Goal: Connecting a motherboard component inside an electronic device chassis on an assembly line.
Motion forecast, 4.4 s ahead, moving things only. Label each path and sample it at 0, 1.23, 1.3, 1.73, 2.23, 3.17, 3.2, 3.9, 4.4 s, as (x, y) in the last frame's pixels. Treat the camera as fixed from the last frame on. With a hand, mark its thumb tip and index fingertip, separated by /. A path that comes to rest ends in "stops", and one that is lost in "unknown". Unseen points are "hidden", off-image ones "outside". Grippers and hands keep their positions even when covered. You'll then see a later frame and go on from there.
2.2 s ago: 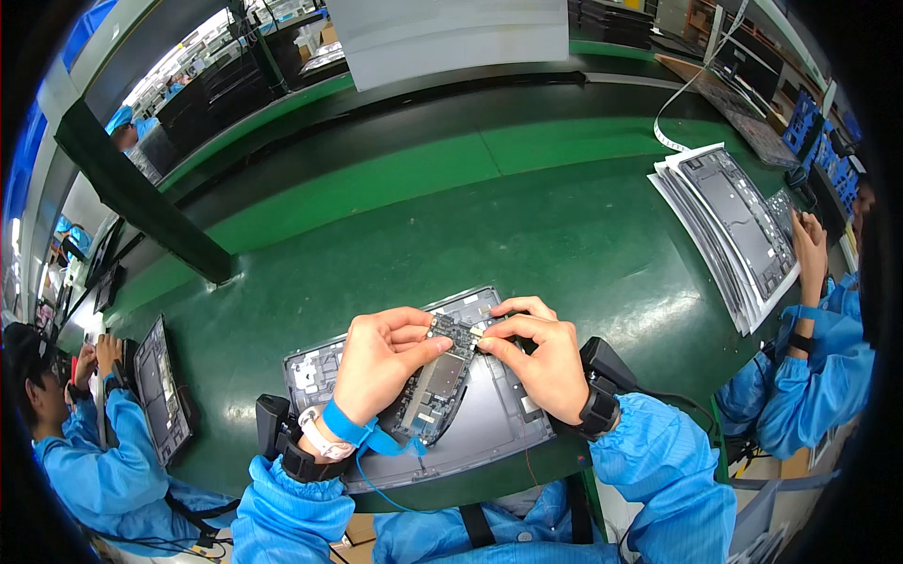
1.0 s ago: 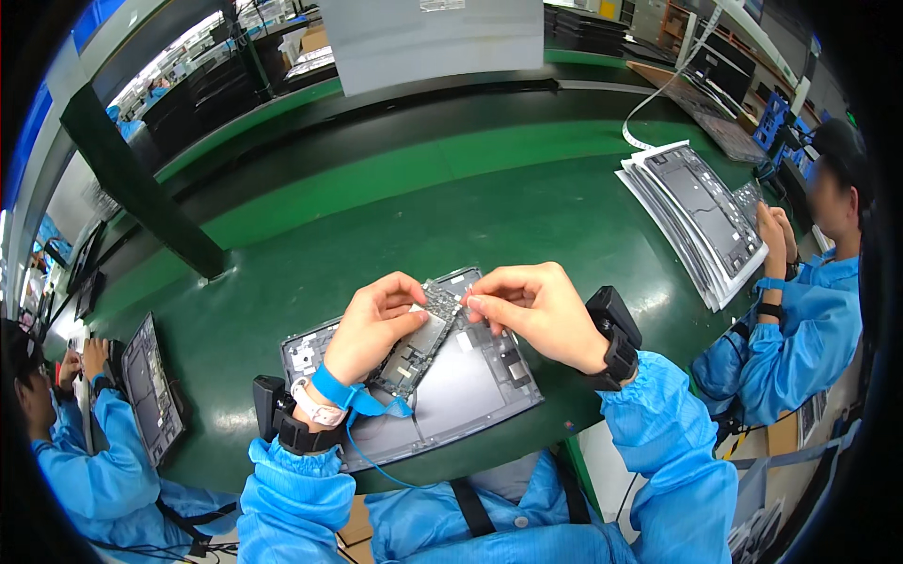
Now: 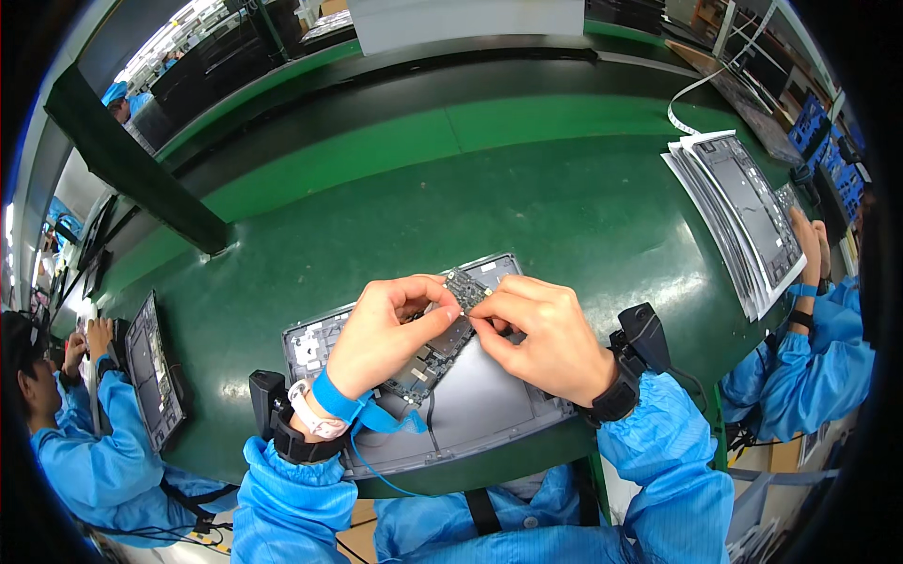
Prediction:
left hand: (454, 314)/(454, 313) (451, 317)/(457, 291) (450, 320)/(458, 292) (453, 318)/(459, 296) (456, 321)/(458, 300) (454, 321)/(458, 299) (453, 321)/(458, 300) (452, 323)/(454, 301) (455, 329)/(450, 302)
right hand: (484, 322)/(480, 315) (499, 318)/(503, 310) (502, 320)/(506, 313) (509, 321)/(511, 315) stops

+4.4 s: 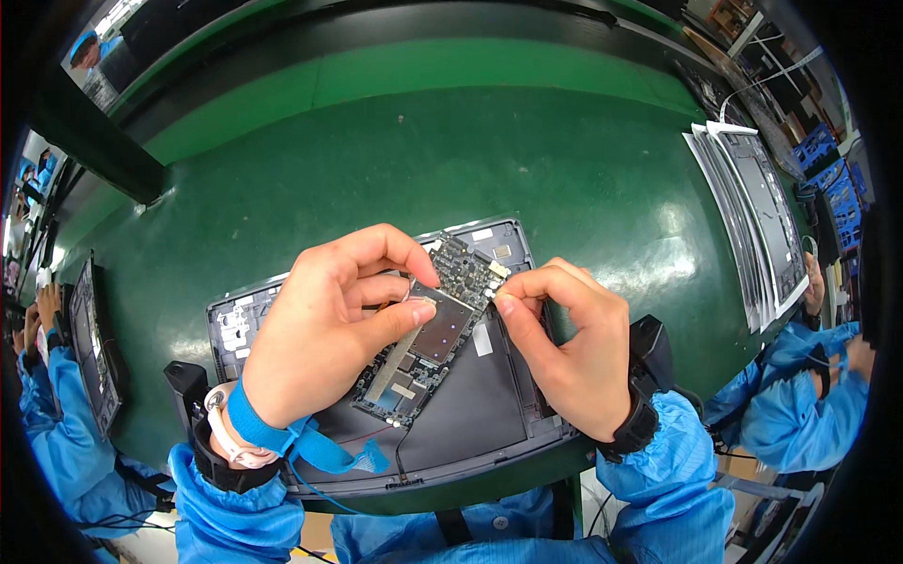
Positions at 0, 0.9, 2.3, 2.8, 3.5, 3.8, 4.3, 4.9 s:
motherboard with metal shield: (430, 330) (433, 329) (433, 332) (428, 336) (418, 335) (420, 334) (407, 312) (385, 293)
left hand: (430, 317)/(426, 279) (433, 319)/(425, 280) (424, 316)/(421, 281) (418, 317)/(412, 277) (411, 307)/(409, 245) (412, 310)/(418, 251) (408, 324)/(423, 233) (386, 290)/(398, 247)

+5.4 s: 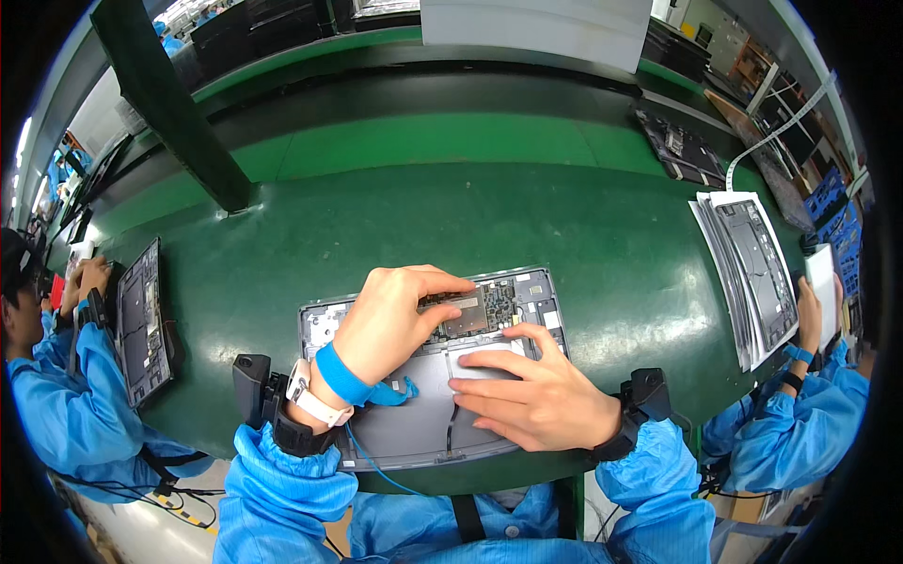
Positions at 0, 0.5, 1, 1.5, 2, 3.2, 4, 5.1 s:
motherboard with metal shield: (451, 314) (452, 319) (453, 319) (451, 316) (450, 322) (443, 335) (446, 335) (430, 326)
left hand: (455, 311)/(467, 283) (454, 316)/(467, 289) (450, 316)/(464, 287) (447, 313)/(458, 283) (448, 314)/(460, 287) (436, 330)/(446, 303) (437, 327)/(449, 300) (429, 318)/(439, 290)
right hand: (480, 423)/(470, 397) (488, 428)/(477, 405) (568, 317)/(564, 305) (571, 310)/(566, 299) (558, 325)/(554, 306) (544, 358)/(544, 342) (539, 346)/(539, 332) (530, 349)/(527, 328)

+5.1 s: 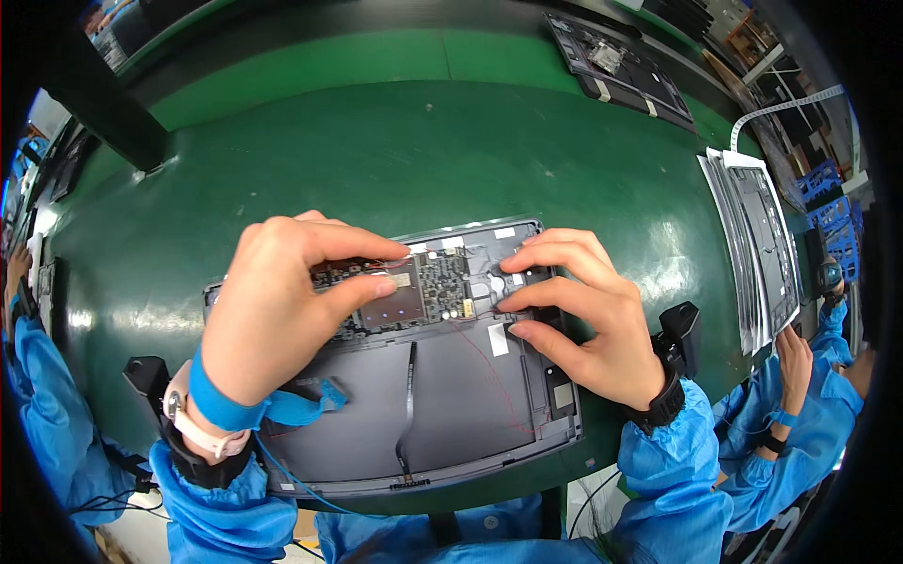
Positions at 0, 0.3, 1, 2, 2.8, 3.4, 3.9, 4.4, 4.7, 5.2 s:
gray laptop chassis: (402, 361) (402, 361) (402, 361) (402, 361) (367, 134) outside outside stops
motherboard with metal shield: (384, 296) (383, 314) outside stops
gray laptop chassis with taped flap: (621, 70) (621, 70) (621, 70) (621, 70) (621, 70) (621, 70) (570, 64) (566, 63) (492, 271) (440, 349)
motherboard with metal shield: (607, 56) (607, 56) (607, 56) (607, 56) (607, 56) (607, 56) (607, 56) (607, 56) (607, 56) (396, 345)
left hand: (380, 291)/(393, 250) (394, 291)/(409, 255) (228, 203)/(232, 180) (272, 202)/(274, 188) (180, 213)/(182, 199) (185, 223)/(187, 208) (191, 212)/(192, 197) (192, 208)/(195, 192) (312, 245)/(297, 204) (420, 355)/(374, 295)
right hand: (518, 330)/(517, 305) (521, 316)/(520, 297) (373, 327)/(334, 302) (470, 352)/(454, 242) (461, 212)/(413, 187) (368, 63)/(363, 31) (622, 90)/(636, 103) (647, 106)/(631, 106) (615, 270)/(592, 260) (614, 303)/(612, 292)

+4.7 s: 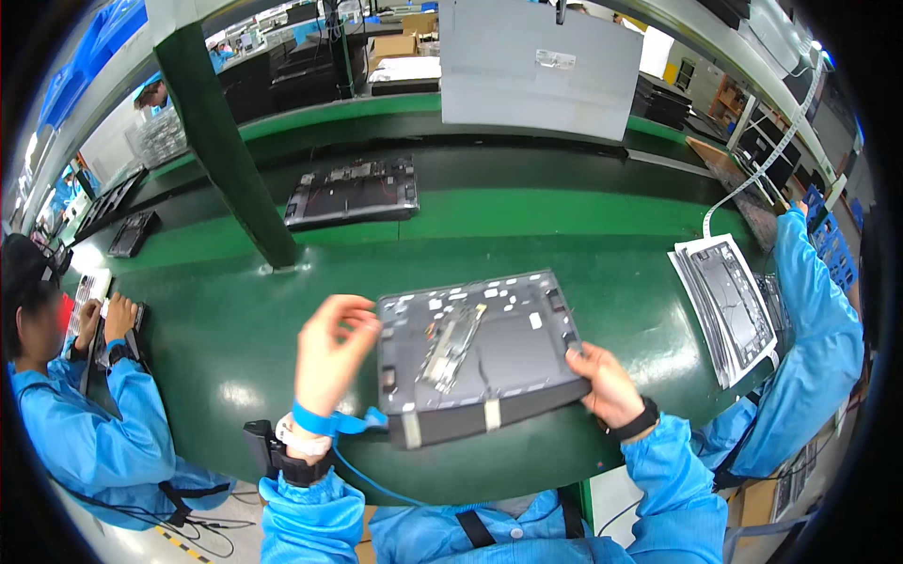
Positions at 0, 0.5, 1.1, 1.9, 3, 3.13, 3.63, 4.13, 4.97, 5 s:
gray laptop chassis with taped flap: (480, 352) (444, 400) stops
motherboard with metal shield: (451, 347) (419, 398) (428, 369) (452, 373) (466, 385) stops
left hand: (376, 327)/(369, 306) (434, 407)/(407, 367) (441, 351)/(434, 335) (462, 352)/(454, 338) (473, 367)/(461, 350) stops
right hand: (569, 349)/(556, 346) (564, 368)/(568, 364) (544, 353)/(543, 344) (511, 347)/(509, 342) (505, 358)/(501, 357) stops

